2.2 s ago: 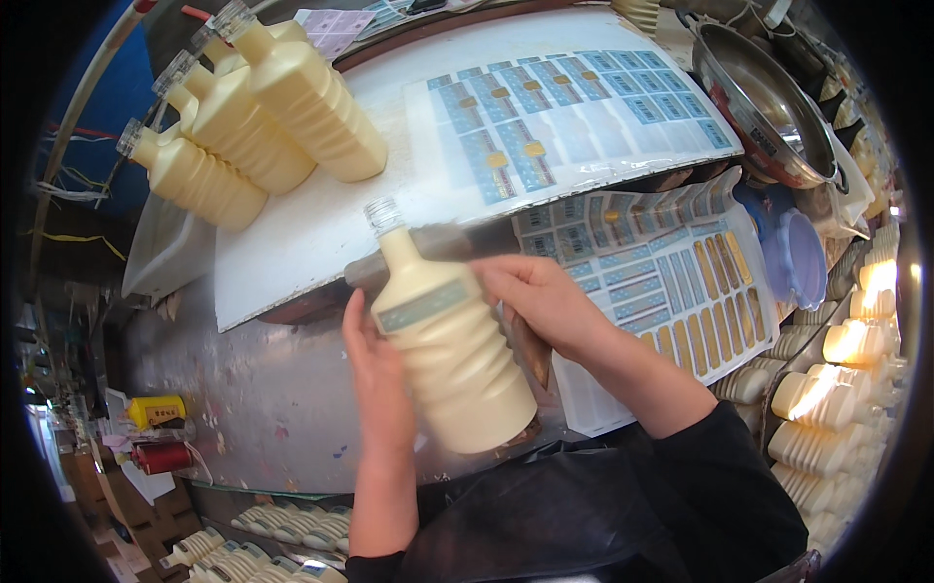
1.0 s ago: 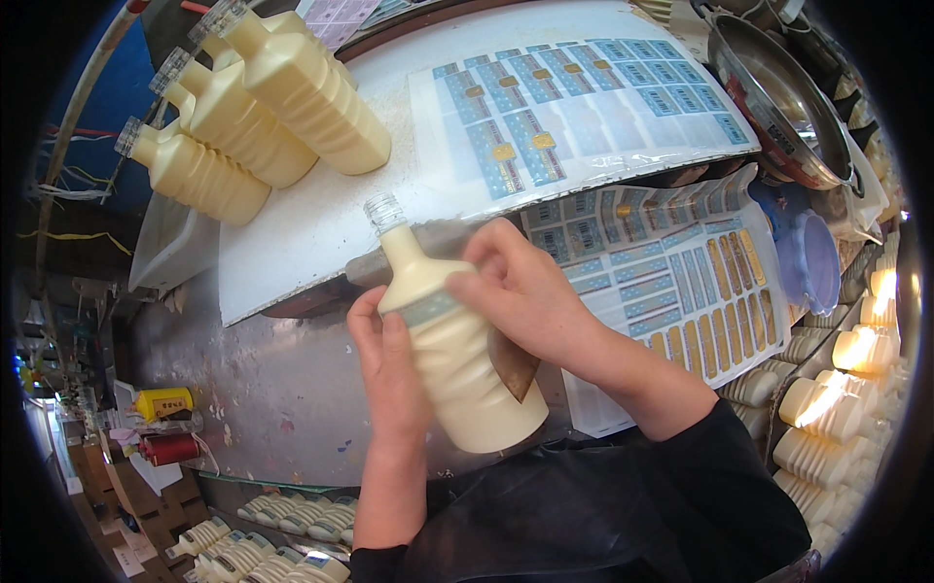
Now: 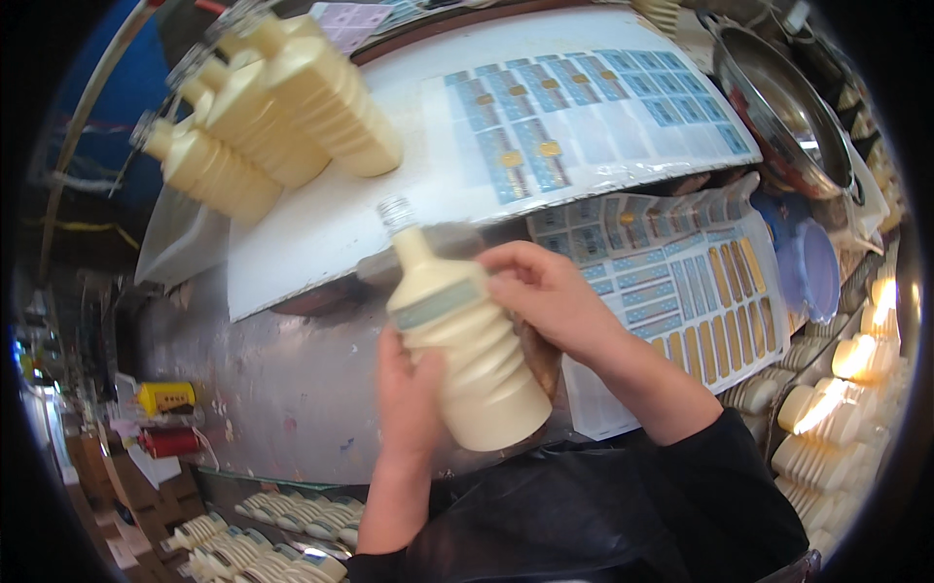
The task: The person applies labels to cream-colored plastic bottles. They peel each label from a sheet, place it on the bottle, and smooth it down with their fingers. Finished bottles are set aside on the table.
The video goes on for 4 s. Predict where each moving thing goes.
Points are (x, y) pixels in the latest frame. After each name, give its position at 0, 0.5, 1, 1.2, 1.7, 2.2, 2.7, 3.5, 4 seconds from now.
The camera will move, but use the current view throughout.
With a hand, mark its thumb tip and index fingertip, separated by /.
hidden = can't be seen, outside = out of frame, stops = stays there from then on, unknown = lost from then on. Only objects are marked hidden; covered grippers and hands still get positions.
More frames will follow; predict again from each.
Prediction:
brown scraper card: (541, 357) (550, 342) (538, 354) (539, 350) (537, 350) (531, 355) (537, 354) (483, 279) (522, 351)
left hand: (436, 343)/(418, 308) (467, 336)/(406, 302) (400, 301)/(407, 289) (389, 301)/(399, 288) (364, 301)/(397, 280) (397, 295)/(408, 286) (394, 302)/(403, 280) (381, 306)/(405, 284) (415, 297)/(417, 278)
right hand: (490, 285)/(478, 269) (500, 266)/(487, 254) (478, 276)/(480, 261) (478, 273)/(480, 258) (477, 270)/(478, 260) (472, 279)/(472, 265) (476, 277)/(478, 265) (501, 284)/(494, 248) (474, 289)/(487, 261)

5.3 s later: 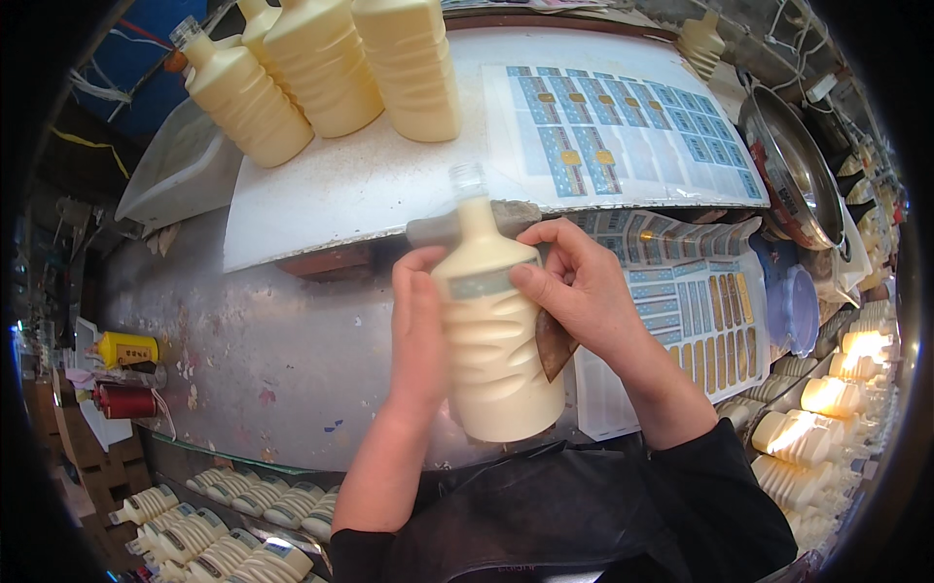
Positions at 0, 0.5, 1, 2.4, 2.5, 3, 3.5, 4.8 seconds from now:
cream ribbed bottle: (496, 332) (496, 332) (494, 335) (490, 268) (494, 339) (498, 334) stops
brown scraper card: (553, 345) (553, 347) (561, 345) (499, 231) (492, 218) (549, 218) (546, 215) (540, 213)
left hand: (436, 271)/(443, 253) (437, 276)/(442, 251) (390, 279)/(436, 258) (371, 281)/(433, 260) (370, 281)/(436, 258) (441, 281)/(435, 262) (442, 290)/(433, 261) (439, 275)/(441, 258)
right hand: (516, 274)/(526, 249) (518, 274)/(525, 251) (524, 265)/(517, 252) (454, 347)/(452, 317) (486, 243)/(490, 193) (558, 226)/(568, 180) (555, 232)/(562, 185) (549, 226)/(555, 183)

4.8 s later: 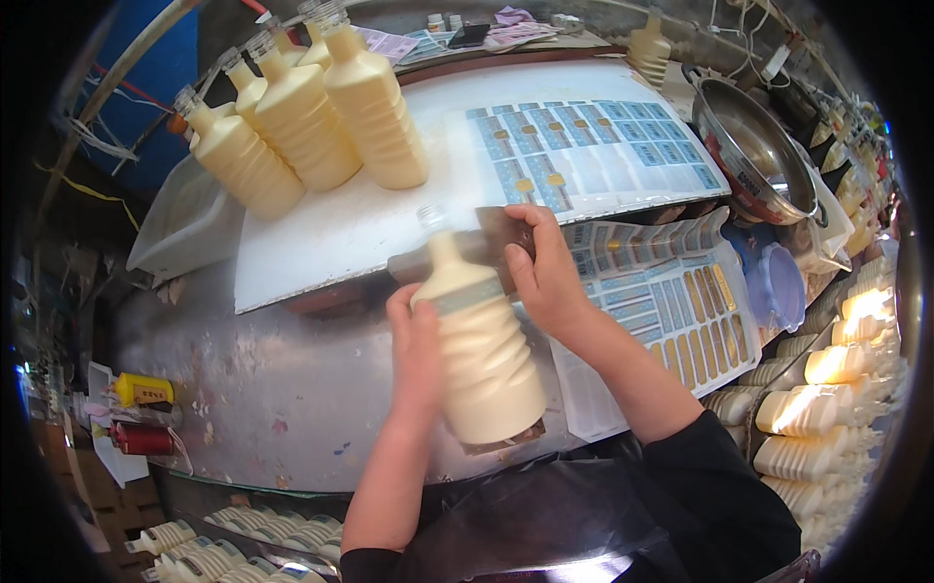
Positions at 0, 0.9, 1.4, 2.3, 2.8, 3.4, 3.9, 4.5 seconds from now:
cream ribbed bottle: (479, 347) (462, 357) (471, 346) (469, 343) stops
brown scraper card: (502, 238) (438, 248) (605, 202) (612, 371) (583, 406) (550, 442) (550, 442) (553, 430)
blue barcode label: hidden hidden hidden (564, 312) (496, 399) stops
left hand: (420, 302)/(422, 288) (488, 365)/(412, 306) (474, 396)/(411, 340) (478, 419)/(426, 378) (475, 398)/(430, 365) (482, 409)/(425, 370) stops
right hand: (512, 248)/(511, 210) (452, 269)/(451, 235) (621, 189)/(608, 181) (590, 311)/(586, 303) (524, 443)/(517, 426) (508, 397)/(530, 351) (507, 398)/(529, 352) (523, 380)/(532, 349)

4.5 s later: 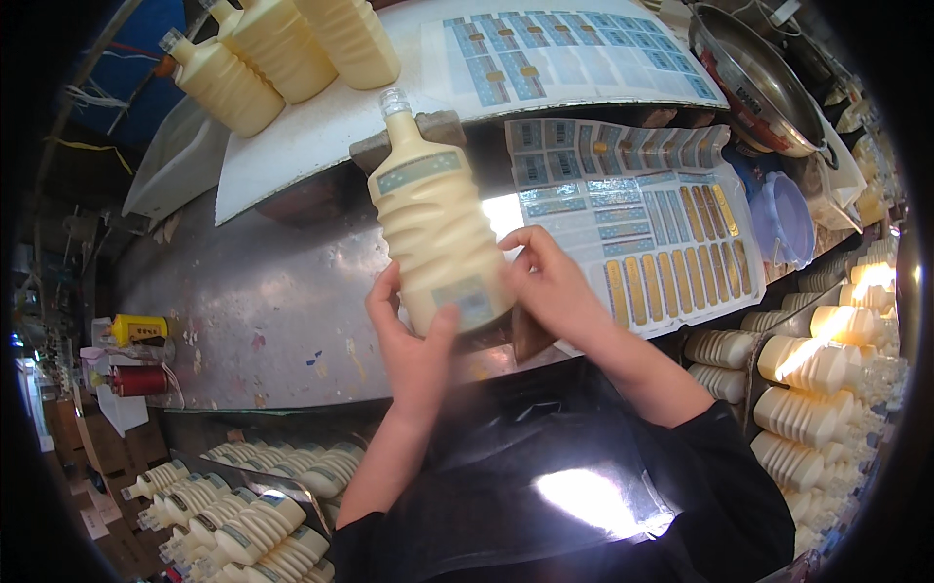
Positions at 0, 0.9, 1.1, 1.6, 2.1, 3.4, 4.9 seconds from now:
brown scraper card: (530, 335) (499, 303) (521, 258) (519, 265) (517, 273) hidden (392, 222)
blue barcode label: (463, 302) (465, 309) (467, 302) (470, 295) (469, 303) (492, 300) hidden
left hand: (449, 309)/(394, 266) (439, 290)/(393, 262) (432, 288)/(393, 262) (387, 283)/(399, 258) (421, 279)/(385, 246) (369, 120)/(350, 124) outside
right hand: (495, 274)/(508, 245) (504, 292)/(518, 264) (518, 271)/(520, 247) (456, 378)/(442, 364) (522, 269)/(527, 243) (484, 375)/(462, 379) (395, 217)/(369, 178)

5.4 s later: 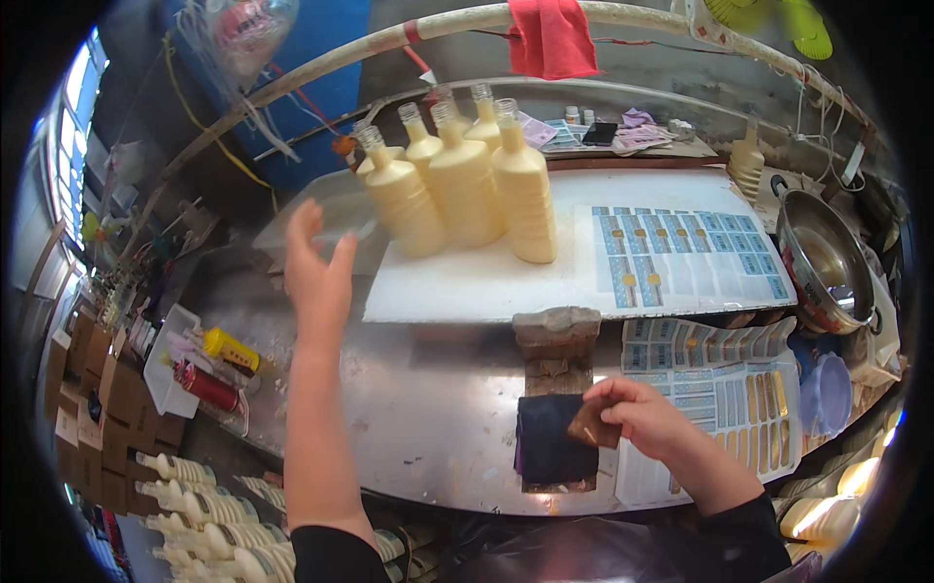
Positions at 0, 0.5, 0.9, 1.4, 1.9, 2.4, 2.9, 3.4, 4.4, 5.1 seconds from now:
cream ribbed bottle: (404, 204) (405, 219) (532, 386) (556, 395) (553, 396) (571, 400) (572, 399) (572, 399) (564, 396) (563, 397)
brown scraper card: (595, 424) (601, 422) (601, 476) (601, 462) (618, 483) (637, 507) (657, 532) (621, 433) (587, 425) (585, 428)
gold strip label: (678, 459) (678, 459) (678, 459) (678, 459) (678, 459) (673, 476) (651, 461) (572, 369) (558, 360) (558, 362)
left hand: (346, 237)/(310, 206) (390, 170)/(374, 168) (528, 276)/(513, 278) (567, 410)/(519, 346) (545, 404)/(499, 353) (545, 432)/(522, 389) (628, 469)/(634, 456) (542, 369)/(539, 371) (530, 361)/(517, 369) (529, 363)/(515, 370)
right hand: (603, 418)/(584, 398) (610, 417)/(591, 398) (568, 427)/(581, 373) (591, 412)/(592, 389) (665, 512)/(675, 491) (662, 511)/(665, 495) (656, 476)/(640, 463) (597, 371)/(592, 373) (579, 362)/(582, 369) (578, 364)/(580, 369)

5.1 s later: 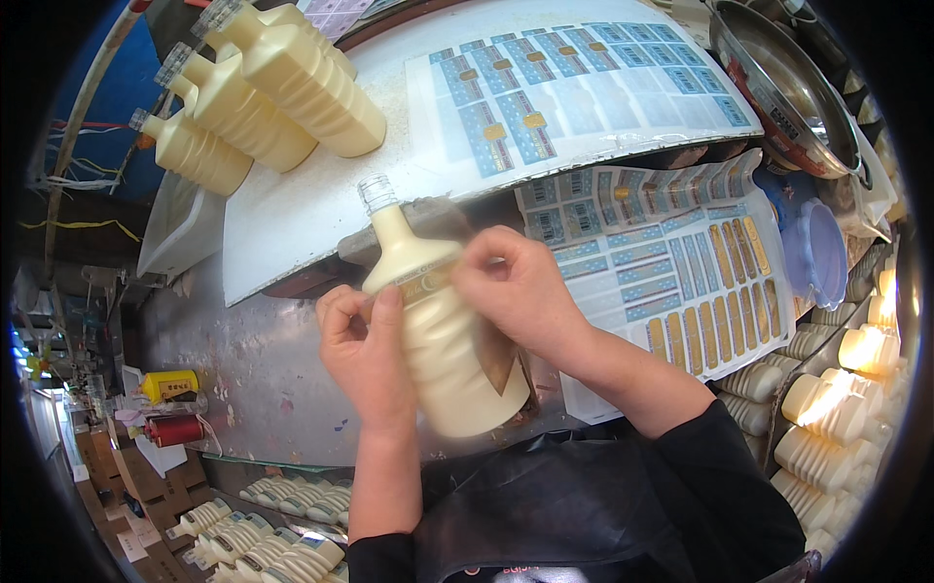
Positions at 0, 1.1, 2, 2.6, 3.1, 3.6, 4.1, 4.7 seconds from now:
brown scraper card: (495, 356) (521, 336) (517, 323) (516, 331) (515, 329) (517, 292) (513, 317) (516, 318)
left hand: (390, 293)/(377, 308) (392, 293)/(379, 309) (390, 291)/(370, 285) (391, 288)/(375, 272) (401, 286)/(374, 269) (386, 282)/(373, 264) (372, 279)/(385, 263) (369, 275)/(388, 261)
right hand: (458, 272)/(464, 277) (463, 257)/(451, 242) (455, 252)/(446, 242) (455, 259)/(445, 246) (456, 253)/(444, 246) (493, 203)/(468, 224) (451, 253)/(454, 240) (453, 254)/(453, 239)

